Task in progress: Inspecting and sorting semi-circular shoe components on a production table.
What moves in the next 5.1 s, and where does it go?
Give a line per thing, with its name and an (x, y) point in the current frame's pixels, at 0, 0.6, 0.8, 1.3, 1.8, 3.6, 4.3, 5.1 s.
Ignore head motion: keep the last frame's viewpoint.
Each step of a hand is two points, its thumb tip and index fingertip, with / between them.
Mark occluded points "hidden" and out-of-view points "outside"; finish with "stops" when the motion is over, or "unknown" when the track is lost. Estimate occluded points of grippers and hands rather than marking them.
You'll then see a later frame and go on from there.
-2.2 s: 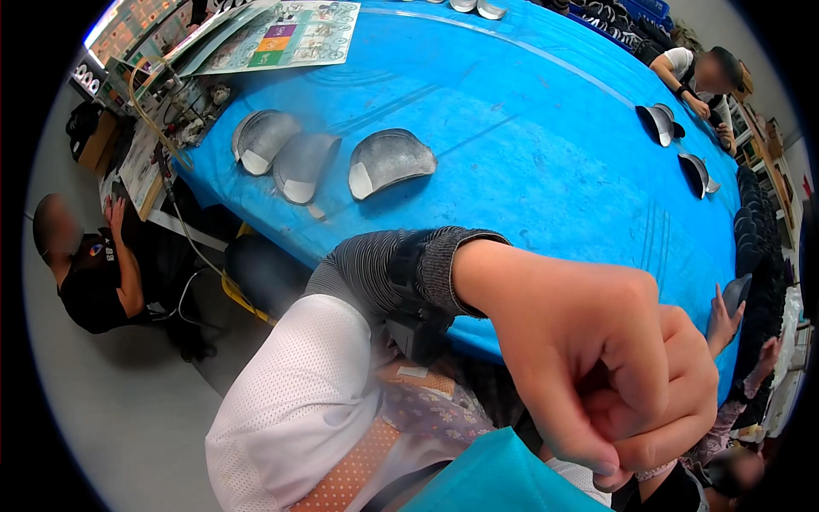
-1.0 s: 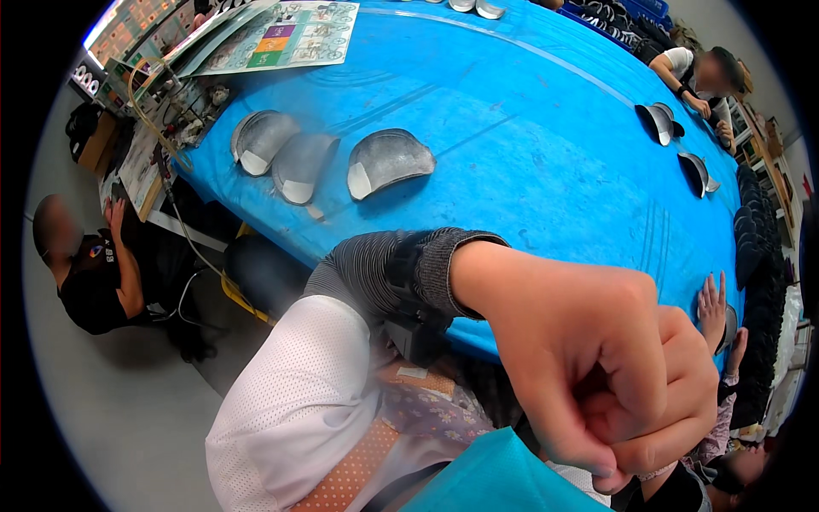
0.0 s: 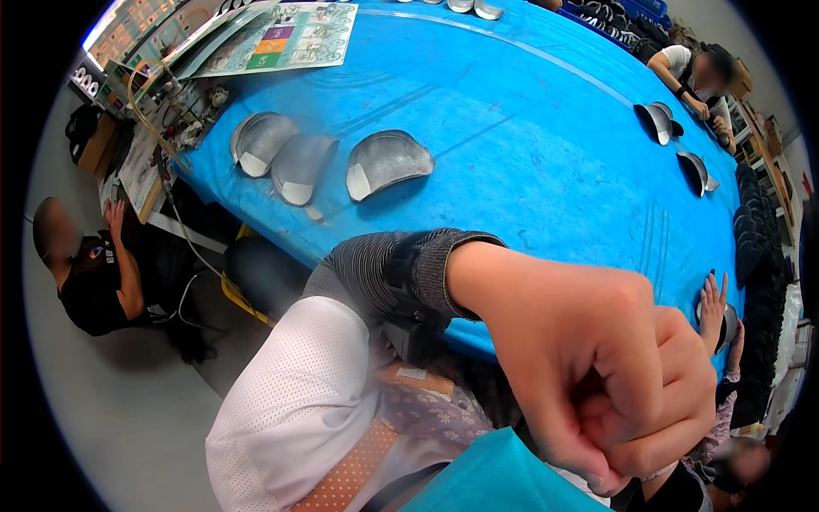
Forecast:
left hand: (608, 472)/(581, 416) (603, 459)/(564, 411) (613, 475)/(584, 418) (617, 453)/(575, 398) (613, 478)/(579, 417) (600, 467)/(575, 430) (686, 396)/(663, 371) (782, 245)/(750, 273)
right hand: (601, 472)/(610, 456) (601, 481)/(611, 457) (605, 484)/(613, 459) (605, 490)/(613, 460) (601, 496)/(613, 462) (628, 473)/(624, 426) (676, 408)/(671, 391) (769, 282)/(743, 305)

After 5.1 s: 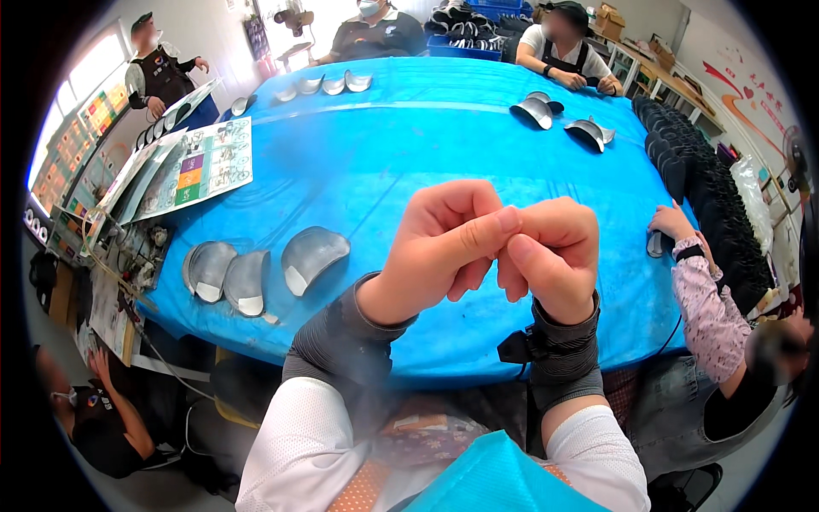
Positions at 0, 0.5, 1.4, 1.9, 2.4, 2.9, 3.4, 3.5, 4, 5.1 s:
left hand: (502, 205)/(493, 241) (517, 202)/(499, 236) (518, 212)/(496, 247) (515, 207)/(493, 243) (515, 210)/(493, 245) (518, 208)/(495, 241) (516, 206)/(492, 242) (517, 207)/(493, 242) (515, 205)/(490, 243) (481, 307)/(457, 327)
right hand: (512, 237)/(500, 265) (538, 214)/(515, 255) (540, 226)/(523, 266) (538, 213)/(536, 272) (538, 216)/(530, 267) (538, 218)/(528, 269) (537, 215)/(539, 276) (536, 213)/(540, 275) (537, 220)/(526, 270) (493, 322)/(506, 346)

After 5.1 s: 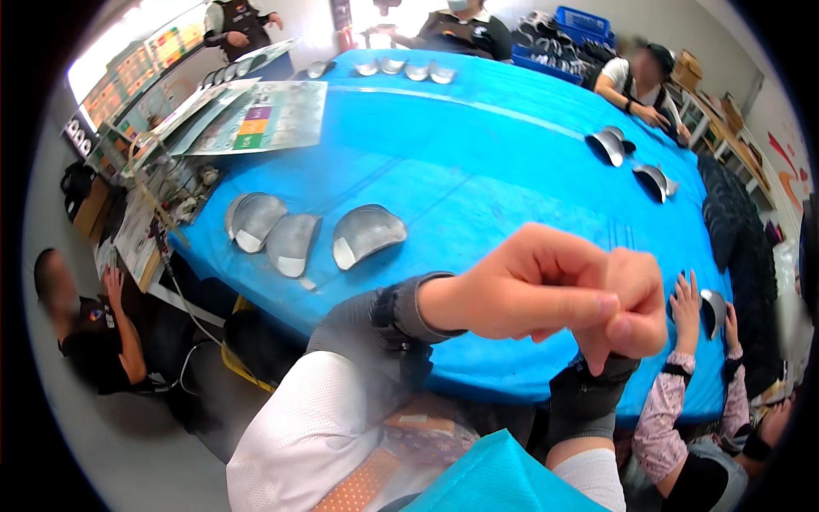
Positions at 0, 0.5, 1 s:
left hand: (602, 306)/(573, 322) (485, 491)/(474, 453) (486, 476)/(495, 434)
right hand: (612, 321)/(605, 348) (509, 488)/(509, 472) (520, 479)/(509, 448)

